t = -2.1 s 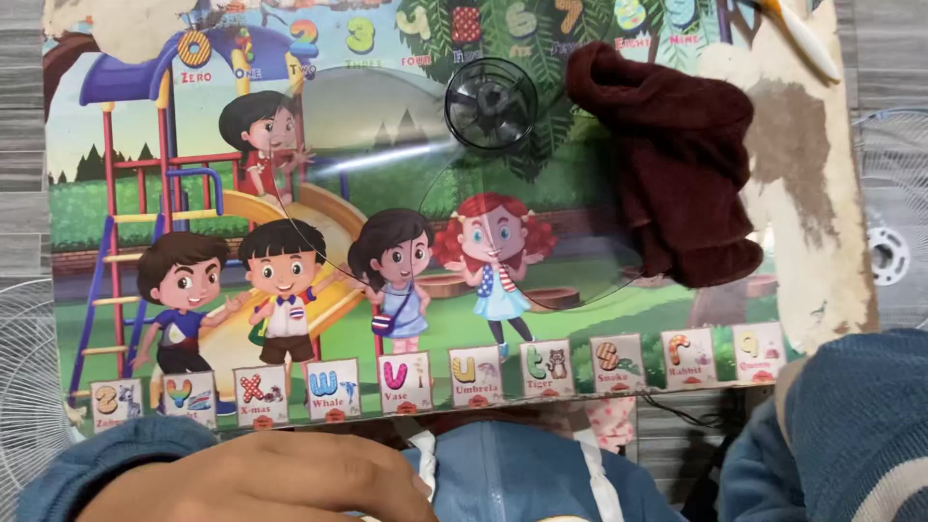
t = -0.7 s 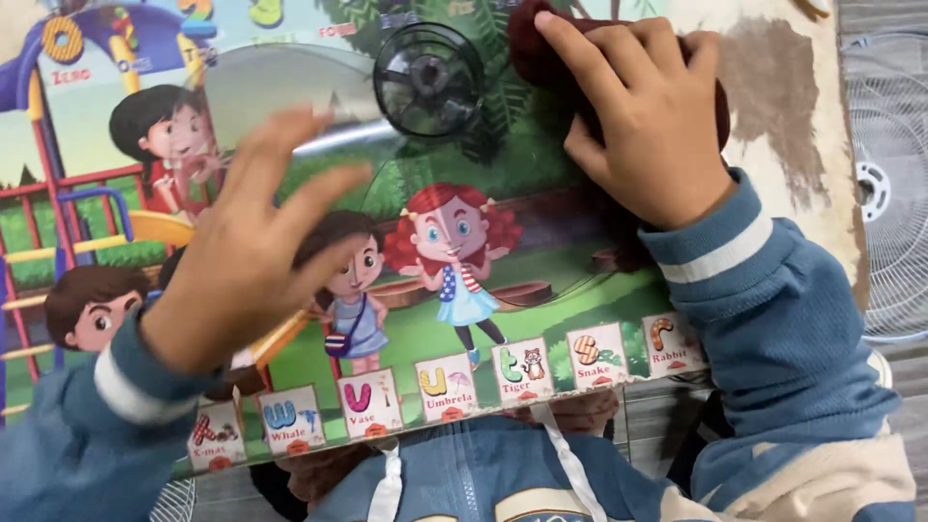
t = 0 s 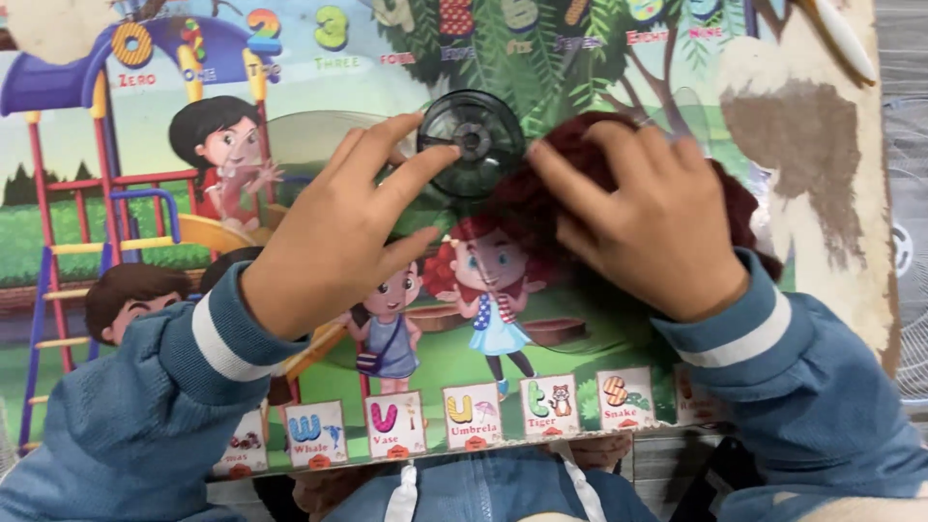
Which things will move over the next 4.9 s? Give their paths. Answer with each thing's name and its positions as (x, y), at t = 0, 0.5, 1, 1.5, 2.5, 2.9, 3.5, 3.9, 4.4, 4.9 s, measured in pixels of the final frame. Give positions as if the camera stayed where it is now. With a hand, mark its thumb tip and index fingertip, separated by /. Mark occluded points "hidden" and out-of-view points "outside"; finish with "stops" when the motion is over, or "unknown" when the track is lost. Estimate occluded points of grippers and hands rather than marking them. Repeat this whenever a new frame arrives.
clear plastic fan blade with black hub: (470, 144) (418, 199) (409, 202) (401, 230) (398, 225) (402, 227) (415, 222) (410, 226) (409, 239) (409, 238)
maroon cloth: (631, 196) (561, 251) (544, 288) (548, 261) (544, 308) (619, 254) (579, 286) (617, 243) (597, 252) (611, 236)
left hand: (428, 231)/(453, 154) (415, 274)/(435, 164) (416, 267)/(432, 147) (424, 298)/(441, 173) (421, 288)/(439, 172) (420, 283)/(441, 173) (415, 286)/(446, 171) (418, 283)/(444, 169) (424, 286)/(447, 178) (424, 292)/(448, 179)
right hand: (564, 206)/(536, 140) (499, 286)/(474, 265) (475, 319)/(438, 290) (524, 220)/(499, 184) (521, 299)/(471, 265) (592, 239)/(562, 203) (500, 316)/(473, 288) (550, 235)/(543, 164) (519, 248)/(509, 204) (514, 243)/(506, 198)

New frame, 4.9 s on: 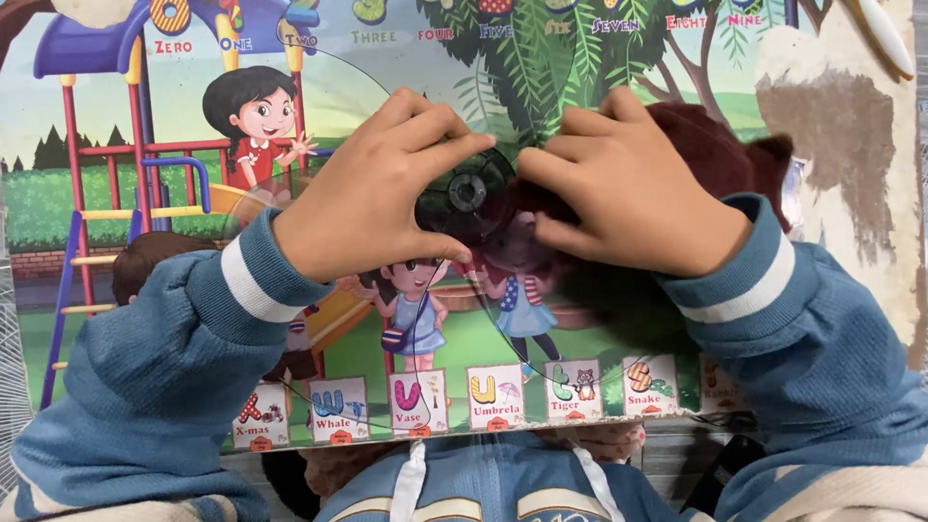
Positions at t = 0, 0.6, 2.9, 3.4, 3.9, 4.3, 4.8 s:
clear plastic fan blade with black hub: (465, 191) (469, 194) (465, 216) (478, 244) (417, 201) (435, 231) (452, 231)
maroon cloth: (674, 188) (706, 196) (626, 326) (599, 327) (686, 358) (745, 315) (732, 282)
left hand: (459, 259)/(492, 143) (462, 246)/(488, 139) (515, 263)/(453, 121) (522, 295)/(474, 153) (455, 256)/(449, 134) (453, 283)/(477, 184) (458, 283)/(491, 184)
right hand: (548, 214)/(544, 168) (660, 126)/(664, 85) (666, 368)/(726, 379) (646, 308)/(634, 335) (802, 389)/(842, 363) (804, 275)/(824, 220) unknown

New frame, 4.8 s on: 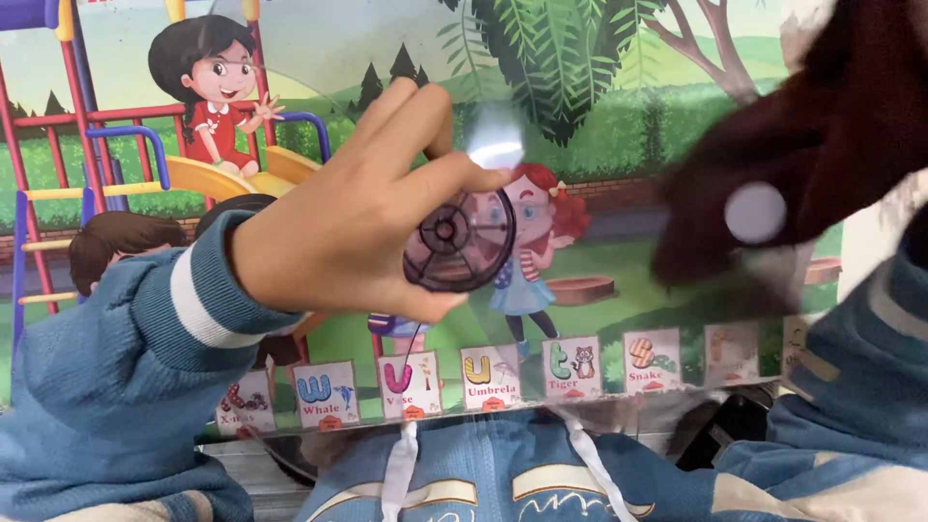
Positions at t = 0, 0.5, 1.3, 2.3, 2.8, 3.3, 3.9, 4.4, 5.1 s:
clear plastic fan blade with black hub: (451, 231) (453, 203) (456, 193) (458, 188) (463, 191) (465, 193) (456, 198) (440, 147) (402, 136)
maroon cloth: (760, 291) (751, 249) (647, 261) (629, 284) (623, 287) (630, 288) (617, 286) (666, 315) (758, 285)
left hand: (457, 287)/(496, 178) (469, 254)/(485, 158) (460, 270)/(480, 155) (452, 253)/(480, 143) (428, 227)/(480, 144) (432, 248)/(482, 141) (400, 231)/(488, 157) (432, 203)/(481, 123) (286, 174)/(395, 70)

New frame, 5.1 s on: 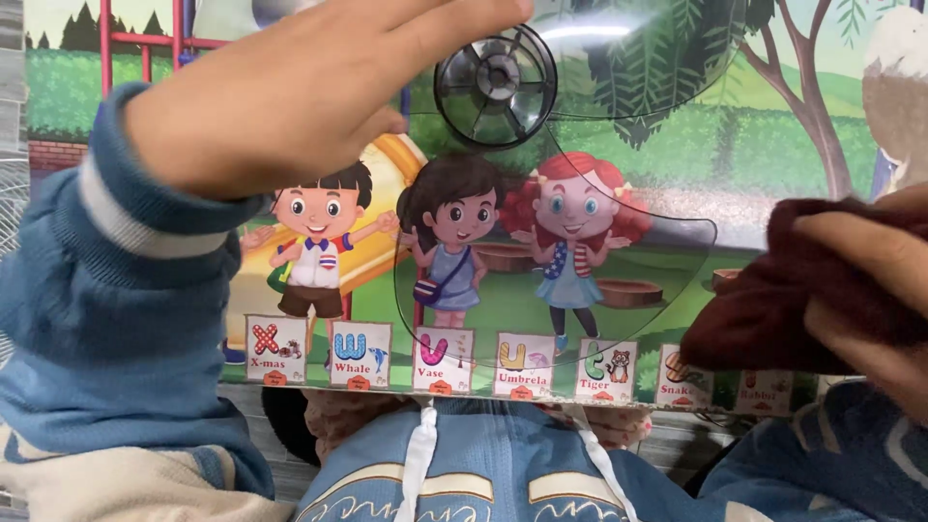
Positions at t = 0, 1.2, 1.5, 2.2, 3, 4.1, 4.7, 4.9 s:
clear plastic fan blade with black hub: (496, 83) (519, 135) (512, 133) (511, 136) (515, 135) (515, 136) (509, 138) (509, 142)
maroon cloth: (805, 297) (694, 246) (682, 202) (688, 227) (662, 253) (662, 243) (690, 205) (695, 230)
left hand: (366, 107)/(510, 8) (520, 188)/(547, 65) (516, 196)/(532, 68) (489, 202)/(533, 73) (495, 195)/(537, 66) (492, 197)/(545, 72) (489, 195)/(539, 72) (487, 199)/(540, 77)
right hand: (834, 315)/(813, 227) (652, 197)/(640, 144) (589, 121)/(565, 72) (658, 133)/(649, 98) (590, 172)/(583, 135) (614, 98)/(601, 62) (677, 54)/outside (662, 113)/(651, 22)

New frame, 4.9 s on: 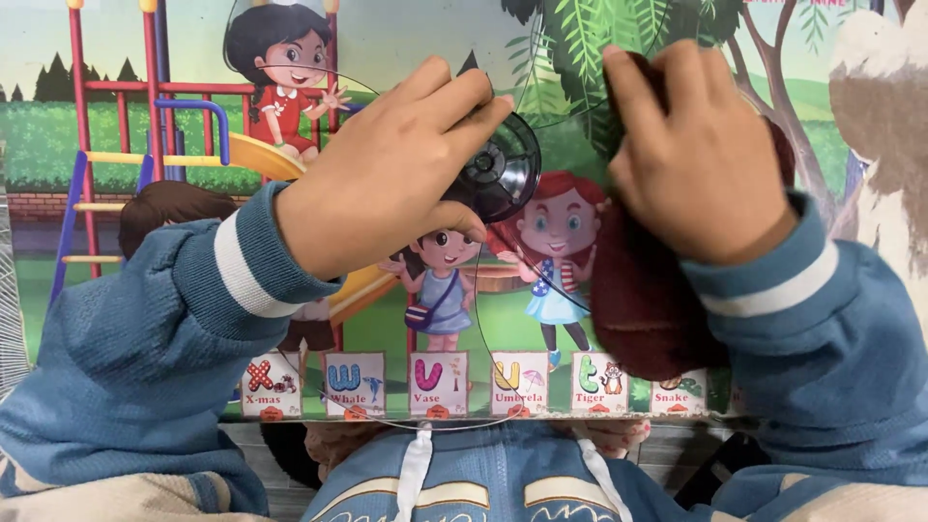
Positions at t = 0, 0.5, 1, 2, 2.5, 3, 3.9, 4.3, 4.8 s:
maroon cloth: (674, 239) (626, 298) (652, 284) (645, 346) (650, 358) (715, 314) (659, 248) (659, 239) (691, 185)
left hand: (467, 220)/(510, 100) (469, 224)/(505, 103) (474, 232)/(506, 108) (467, 225)/(514, 103) (466, 218)/(517, 101) (474, 226)/(516, 112) (502, 227)/(506, 99) stops
right hand: (635, 125)/(618, 38) (564, 183)/(559, 122) (686, 159)/(699, 103) (602, 294)/(570, 273) (609, 327)/(570, 299) (751, 215)/(735, 163) (578, 163)/(540, 113) (583, 143)/(553, 120) (714, 35)/(702, 22)

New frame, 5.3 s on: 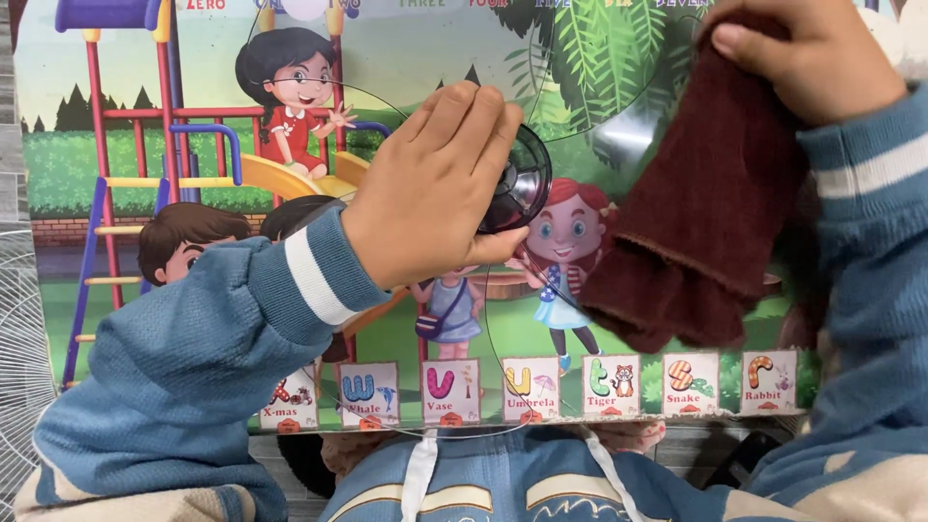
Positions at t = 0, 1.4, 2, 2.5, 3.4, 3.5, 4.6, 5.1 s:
clear plastic fan blade with black hub: (497, 177) (498, 144) (528, 173) (524, 168) (504, 178) (503, 183) (523, 241) (516, 227)
maroon cloth: (703, 196) (672, 293) (591, 288) (623, 291) (706, 319) (718, 325) hidden hidden
left hand: (525, 226)/(512, 101) (564, 191)/(478, 42) (602, 238)/(517, 57) (619, 228)/(510, 44) (557, 223)/(523, 94) (555, 229)/(528, 101) (540, 302)/(570, 175) (537, 286)/(559, 173)
right hand: (728, 43)/(710, 30) (810, 266)/(844, 259) (604, 244)/(640, 228) (658, 257)/(694, 252) (893, 251)/(904, 262) (891, 240)/(899, 253) unknown

